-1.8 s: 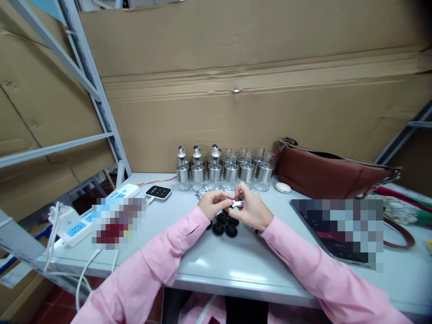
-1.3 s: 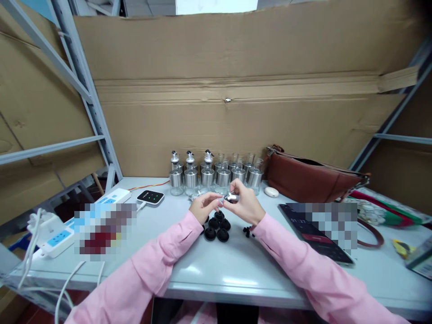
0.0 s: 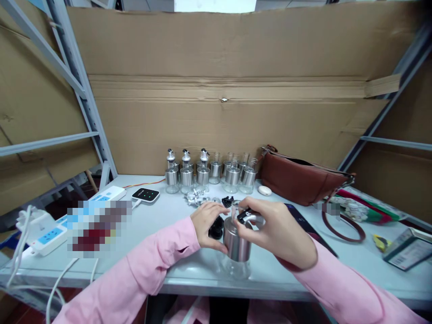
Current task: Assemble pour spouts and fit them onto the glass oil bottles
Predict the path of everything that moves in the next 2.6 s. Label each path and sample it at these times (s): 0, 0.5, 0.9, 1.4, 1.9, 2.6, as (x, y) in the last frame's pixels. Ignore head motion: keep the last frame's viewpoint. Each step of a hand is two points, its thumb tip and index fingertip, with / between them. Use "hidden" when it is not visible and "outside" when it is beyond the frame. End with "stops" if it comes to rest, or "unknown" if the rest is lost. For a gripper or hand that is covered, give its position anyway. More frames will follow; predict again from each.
glass oil bottle with steel sleeve: (237, 243) (227, 234) (221, 231) (221, 232) (222, 230) (226, 219)
assembled silver and black pour spout: (248, 217) (253, 194) (230, 183) (229, 192) (229, 195) (239, 182)
left hand: (230, 258)/(232, 214) (236, 246)/(230, 216) (229, 233)/(224, 211) (229, 237)/(226, 214) (230, 238)/(225, 214) (230, 231)/(223, 202)
right hand: (236, 220)/(238, 216) (253, 180)/(251, 189) (236, 166)/(231, 177) (233, 171)/(229, 186) (231, 179)/(227, 191) (223, 184)/(235, 180)

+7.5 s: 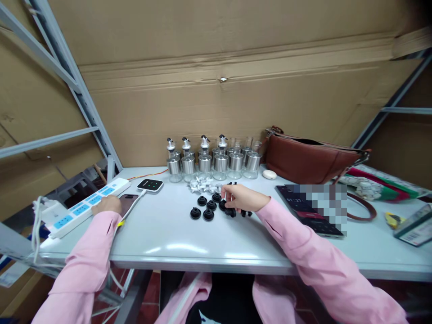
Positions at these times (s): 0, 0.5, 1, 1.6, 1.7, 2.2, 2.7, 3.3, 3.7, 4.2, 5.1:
silver spout nozzle: hidden hidden hidden hidden hidden hidden (221, 187) (218, 188) (217, 183) stops
right hand: (227, 206)/(225, 200) (227, 205)/(225, 199) (226, 204)/(225, 199) (226, 204)/(224, 198) (227, 203)/(225, 197) (224, 203)/(222, 198) (225, 190)/(220, 188) (218, 189)/(216, 187) (221, 182)/(219, 184) (220, 183)/(217, 186) (216, 184)/(213, 184)

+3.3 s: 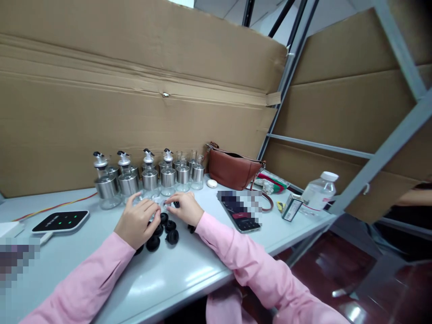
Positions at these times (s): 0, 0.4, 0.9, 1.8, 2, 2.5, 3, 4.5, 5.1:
silver spout nozzle: (165, 207) (162, 202) (159, 200) (159, 203) (158, 206) (159, 206) (163, 205) (164, 209) (165, 209)
left hand: (158, 209)/(159, 214) (162, 210)/(159, 210) (161, 209)/(155, 206) (162, 212)/(159, 205) (163, 212)/(159, 204) (163, 211)/(159, 205) (167, 213)/(160, 206) (172, 220)/(164, 211) (172, 220)/(165, 211)
right hand: (165, 208)/(163, 206) (166, 201)/(164, 203) (165, 203)/(162, 207) (160, 205)/(157, 206) (160, 205)/(158, 204) (160, 207)/(159, 203) (167, 197)/(169, 193) (200, 230)/(198, 219) (198, 235)/(193, 232)

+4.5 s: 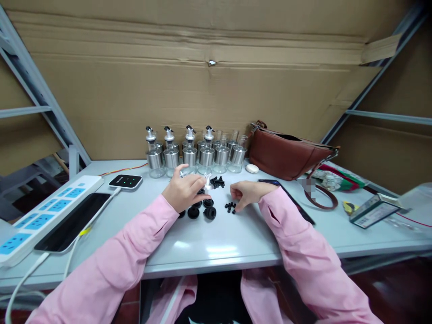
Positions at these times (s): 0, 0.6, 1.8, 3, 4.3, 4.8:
silver spout nozzle: (206, 184) (207, 185) (209, 185) (210, 183) (220, 170) (218, 175)
small black spout plug: (231, 204) (231, 208) (217, 172) (214, 176) hidden hidden
left hand: (214, 196)/(206, 186) (214, 196)/(207, 186) (214, 197)/(208, 187) (215, 197)/(208, 187) (215, 212)/(210, 197) (210, 202)/(209, 201)
right hand: (238, 212)/(236, 201) (235, 215)/(230, 212) (217, 171)/(215, 172) (216, 172)/(211, 173) (227, 158)/(219, 167) (223, 162)/(218, 173)

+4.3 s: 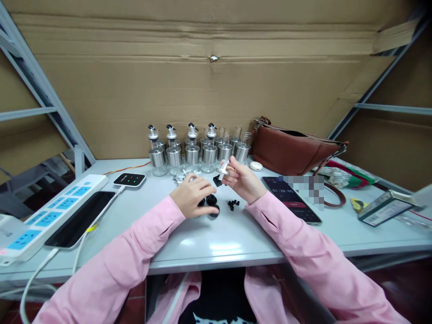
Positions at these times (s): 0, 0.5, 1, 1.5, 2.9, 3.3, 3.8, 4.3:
silver spout nozzle: (223, 167) (222, 172) (223, 168) (227, 165) (227, 163) (219, 169) (219, 172) (217, 174)
round black spout stopper: (213, 212) (215, 208) (215, 202) (209, 180) (212, 176) (212, 176) (213, 179) (212, 181)
left hand: (219, 209)/(214, 194) (213, 200)/(212, 199) (213, 203)/(212, 202) (209, 184)/(207, 182) (207, 181)/(208, 177) (207, 181)/(206, 177) (209, 187)/(212, 171) (209, 187)/(216, 171)
right hand: (230, 156)/(222, 165) (227, 159)/(221, 171) (229, 155)/(224, 169) (235, 151)/(231, 169) (237, 151)/(230, 162) (229, 160)/(222, 164) (228, 163)/(221, 167) (224, 165)/(219, 169)

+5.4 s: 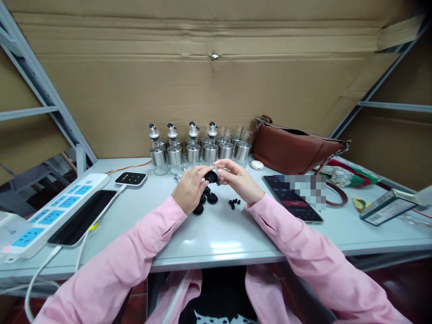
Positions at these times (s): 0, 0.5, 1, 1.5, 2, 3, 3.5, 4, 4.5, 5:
silver spout nozzle: (215, 172) (207, 180) (203, 184) (204, 186) (205, 187) (209, 178) stops
round black spout stopper: (211, 176) (210, 178) (207, 183) stops
black spout flip lid: hidden hidden hidden hidden hidden hidden (226, 179) (226, 178) (215, 167) (211, 170)
left hand: (207, 182)/(214, 168) (208, 184)/(206, 175) (206, 189)/(202, 189) (206, 191)/(200, 193) (207, 191)/(201, 195) (212, 187)/(210, 179) (209, 191)/(210, 184) (208, 191)/(211, 185) (207, 190)/(211, 183) (208, 189)/(211, 181)
right hand: (219, 169)/(215, 167) (211, 184)/(213, 174) (211, 190)/(209, 177) (213, 193)/(211, 182) (214, 192)/(216, 184) (224, 174)/(218, 170) (231, 178)/(229, 179) (231, 178)/(228, 181) (216, 174)/(222, 173) (215, 178)/(214, 172)

